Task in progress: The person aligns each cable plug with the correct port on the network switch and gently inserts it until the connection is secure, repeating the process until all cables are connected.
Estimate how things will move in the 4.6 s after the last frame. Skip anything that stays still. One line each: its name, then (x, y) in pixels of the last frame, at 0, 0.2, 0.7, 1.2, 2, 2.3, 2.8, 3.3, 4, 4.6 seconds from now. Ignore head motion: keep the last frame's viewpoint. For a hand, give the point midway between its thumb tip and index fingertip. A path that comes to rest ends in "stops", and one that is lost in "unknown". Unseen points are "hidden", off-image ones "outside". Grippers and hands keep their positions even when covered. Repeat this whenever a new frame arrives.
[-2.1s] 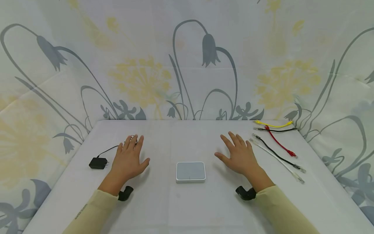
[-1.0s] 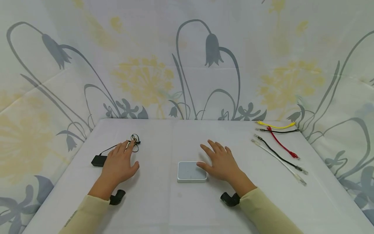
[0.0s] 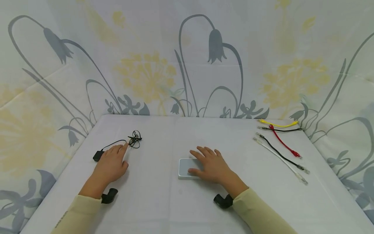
black power adapter with cord: (134, 138) (134, 138) (134, 138) (134, 139) (134, 139) (133, 140) (133, 143) (135, 146) (138, 150) (142, 153)
left hand: (128, 151) (127, 153) (124, 159) (126, 160) (141, 158) (146, 158) (155, 156) (160, 158) (167, 163) (171, 166)

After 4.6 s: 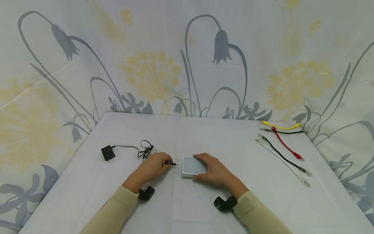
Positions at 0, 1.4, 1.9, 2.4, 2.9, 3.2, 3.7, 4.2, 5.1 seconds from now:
left hand: (174, 165) (178, 167) (178, 168) (179, 167) (179, 168) stops

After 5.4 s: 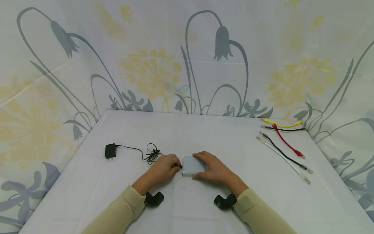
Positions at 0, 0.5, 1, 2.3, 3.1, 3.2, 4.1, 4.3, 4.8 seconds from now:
white and gray network switch: (195, 165) (195, 165) (193, 165) (189, 162) (187, 158) (187, 158) (175, 153) (172, 152) (171, 150)
black power adapter with cord: (153, 153) (153, 154) (150, 154) (160, 142) (161, 133) stops
left hand: (182, 167) (182, 167) (180, 164) (180, 152) (191, 161) (191, 160) (181, 155) (179, 153) unknown
right hand: (194, 165) (194, 164) (197, 162) (194, 159) (191, 155) (190, 154) (181, 149) (179, 148) (178, 147)

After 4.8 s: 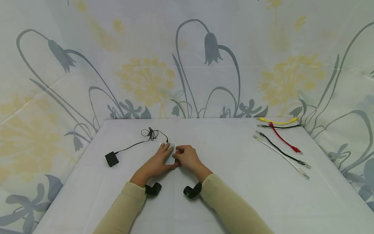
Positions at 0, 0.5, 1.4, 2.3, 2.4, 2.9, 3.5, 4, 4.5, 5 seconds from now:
right hand: (176, 151) (177, 150) (196, 147) (224, 138) (227, 137) (239, 135) (251, 136) (254, 137) (257, 138) (257, 141)

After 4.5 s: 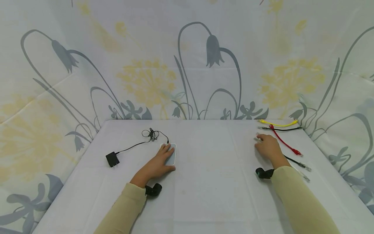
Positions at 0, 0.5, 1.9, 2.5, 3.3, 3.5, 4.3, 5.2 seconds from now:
white ethernet cable: (292, 165) (281, 161) (255, 161) (239, 161) (223, 165) (222, 165) (213, 166) (208, 166)
right hand: (257, 140) (257, 143) (228, 145) (213, 149) (198, 156) (196, 156) (189, 159) (185, 161)

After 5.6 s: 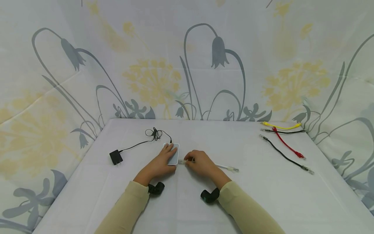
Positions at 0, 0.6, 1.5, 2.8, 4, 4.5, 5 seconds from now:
white ethernet cable: (213, 164) (211, 164) (210, 165) (209, 164) (211, 164) (205, 163) (205, 163)
right hand: (187, 161) (186, 161) (185, 161) (184, 161) (187, 160) (194, 157) (206, 153)

